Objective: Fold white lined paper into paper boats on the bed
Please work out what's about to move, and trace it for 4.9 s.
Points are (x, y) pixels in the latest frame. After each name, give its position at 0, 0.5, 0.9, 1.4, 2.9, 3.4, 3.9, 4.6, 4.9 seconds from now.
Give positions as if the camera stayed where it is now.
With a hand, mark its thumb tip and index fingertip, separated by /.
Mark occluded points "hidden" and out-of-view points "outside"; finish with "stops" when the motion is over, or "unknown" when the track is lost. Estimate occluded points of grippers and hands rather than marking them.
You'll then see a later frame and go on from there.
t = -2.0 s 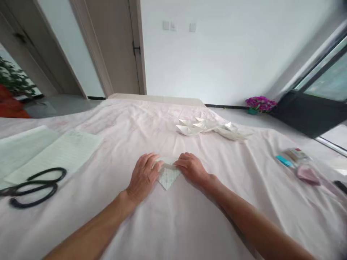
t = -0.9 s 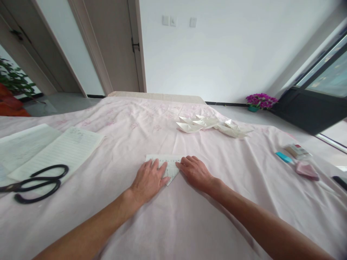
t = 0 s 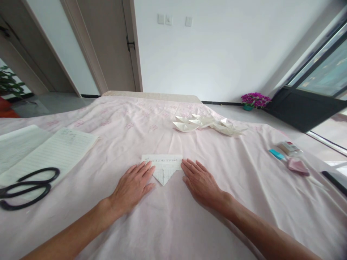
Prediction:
folded white lined paper: (163, 168) (165, 168) (163, 169) (162, 158) (161, 156) stops
left hand: (153, 182)/(156, 169) (155, 164)/(155, 156) (153, 168)/(150, 165) (149, 159)/(150, 163) (147, 162)/(141, 163) (148, 162)/(158, 157) (153, 172)/(162, 163) (154, 173)/(160, 164) (150, 174)/(157, 164)
right hand: (186, 177)/(181, 166) (176, 164)/(178, 154) (176, 165)/(175, 160) (174, 160)/(175, 162) (177, 157)/(179, 158) (177, 156)/(178, 152) (177, 161)/(173, 161) (162, 183)/(161, 165) (171, 178)/(172, 161)

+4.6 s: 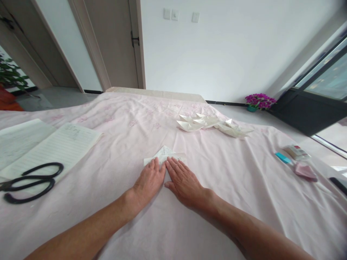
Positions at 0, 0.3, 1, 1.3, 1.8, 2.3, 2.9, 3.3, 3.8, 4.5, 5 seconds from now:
folded white lined paper: (164, 155) (165, 155) (165, 156) (167, 156) (168, 151) (167, 163) (167, 163) (166, 162) (166, 163) (165, 158) (164, 156)
left hand: (158, 173)/(164, 163) (153, 173)/(161, 163) (141, 173)/(146, 167) (158, 162)/(153, 156) (158, 155)/(155, 154) (153, 160)/(161, 158) (153, 161)/(159, 159) (152, 161)/(159, 160) (156, 159)/(159, 161) (168, 168)/(173, 169) (170, 170)/(175, 168)
right hand: (166, 183)/(165, 164) (175, 179)/(176, 161) (183, 170)/(183, 158) (183, 161)/(184, 162) (186, 160)/(185, 150) (187, 163)/(184, 159) (185, 164)/(182, 167) (184, 163)/(178, 162) (184, 163)/(180, 162) (180, 165)/(179, 166) (180, 162)/(181, 164)

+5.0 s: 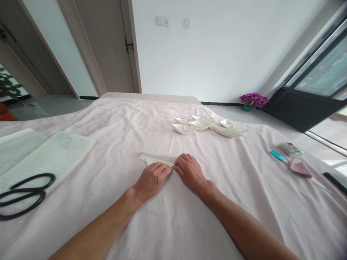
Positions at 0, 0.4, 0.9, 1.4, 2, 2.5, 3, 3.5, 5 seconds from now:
folded white lined paper: (159, 160) (158, 160) (156, 159) (156, 159) (155, 159) (150, 159) stops
left hand: (166, 174)/(171, 172) (167, 174)/(173, 171) (167, 173)/(173, 169) (166, 173)/(172, 170) (169, 169)/(170, 171) (174, 163)/(174, 166) stops
right hand: (176, 166)/(177, 167) (178, 166)/(176, 154) (178, 163)/(175, 165) (180, 168)/(174, 161) (177, 166)/(174, 166) (180, 164)/(180, 166) (182, 169)/(179, 169) (184, 169)/(178, 166) (182, 165)/(179, 165)

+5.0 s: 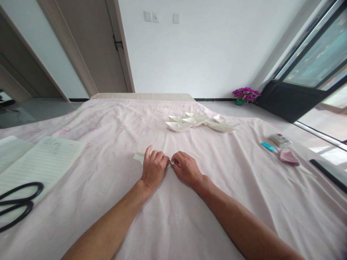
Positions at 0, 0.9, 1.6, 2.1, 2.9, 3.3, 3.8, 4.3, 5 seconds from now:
right hand: (176, 163)/(174, 163) (172, 164)/(171, 162) (173, 165)/(171, 160) (173, 160)/(171, 161) stops

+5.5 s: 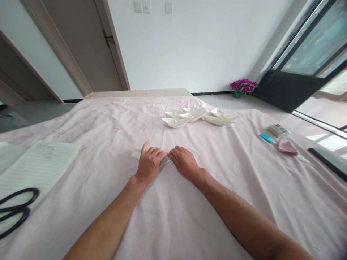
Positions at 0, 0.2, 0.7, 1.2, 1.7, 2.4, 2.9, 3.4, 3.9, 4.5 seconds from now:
left hand: (164, 156)/(167, 156) (165, 155)/(166, 157) (164, 154)/(167, 157) (165, 154)/(164, 159) (165, 154)/(164, 159) (165, 155)/(167, 157) (165, 157)/(165, 160) (165, 157)/(164, 161) (164, 160)/(164, 164) (163, 160)/(165, 164)
right hand: (170, 155)/(170, 158) (170, 156)/(170, 158) (171, 158)/(171, 158) (171, 159)/(170, 159) (169, 157)/(170, 158) (170, 157)/(172, 159) (170, 158)/(173, 161) (173, 157)/(174, 161) (174, 161)/(176, 164) (176, 163)/(178, 167)

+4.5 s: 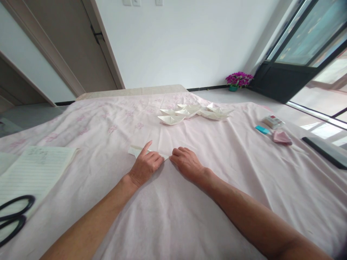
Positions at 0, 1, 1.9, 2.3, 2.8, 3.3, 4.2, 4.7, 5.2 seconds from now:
folded white lined paper: (138, 152) (138, 153) (146, 154) (146, 153) (145, 153) (147, 153) (142, 150) (154, 160) (145, 175)
left hand: (160, 159)/(162, 162) (160, 159)/(162, 164) (158, 166)/(161, 162) (151, 168)/(159, 161) (147, 168)/(158, 158) (150, 164)/(152, 159) (152, 161)/(158, 157) (150, 156)/(152, 159) (155, 158)/(150, 160)
right hand: (173, 160)/(175, 164) (173, 161)/(174, 164) (174, 160)/(172, 160) (172, 159)/(169, 161) (165, 159)/(151, 152) (163, 159)/(152, 155) (163, 162)/(161, 160) (161, 158)/(161, 162) (162, 156)/(160, 160)

